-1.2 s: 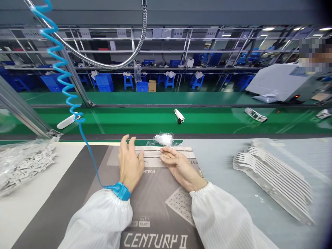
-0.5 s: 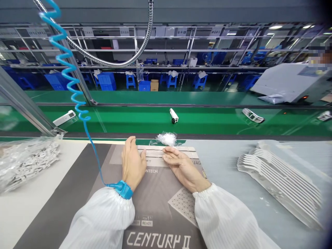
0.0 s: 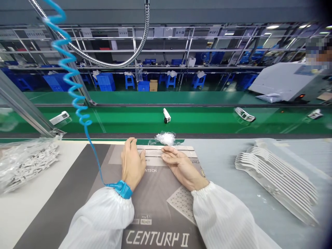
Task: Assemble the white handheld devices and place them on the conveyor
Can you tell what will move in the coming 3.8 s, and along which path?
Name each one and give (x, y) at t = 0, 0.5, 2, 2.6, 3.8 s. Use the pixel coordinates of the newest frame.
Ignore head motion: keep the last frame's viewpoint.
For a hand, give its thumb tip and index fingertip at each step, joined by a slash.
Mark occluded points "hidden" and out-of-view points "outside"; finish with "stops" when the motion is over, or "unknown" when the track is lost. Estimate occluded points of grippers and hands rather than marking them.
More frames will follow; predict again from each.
white handheld device body with black tip: (167, 116) (167, 116) (136, 141) (139, 143) (160, 147)
white curved plastic cover: hidden hidden hidden (267, 185) (162, 154)
left hand: (142, 150)/(139, 139) (142, 150)/(139, 140) (140, 145)/(142, 143) (145, 144)/(146, 143) (160, 152)/(158, 146)
right hand: (163, 157)/(164, 148) (168, 126)/(164, 122) (169, 135)/(168, 137) (250, 159)/(246, 160) (170, 146)/(165, 140)

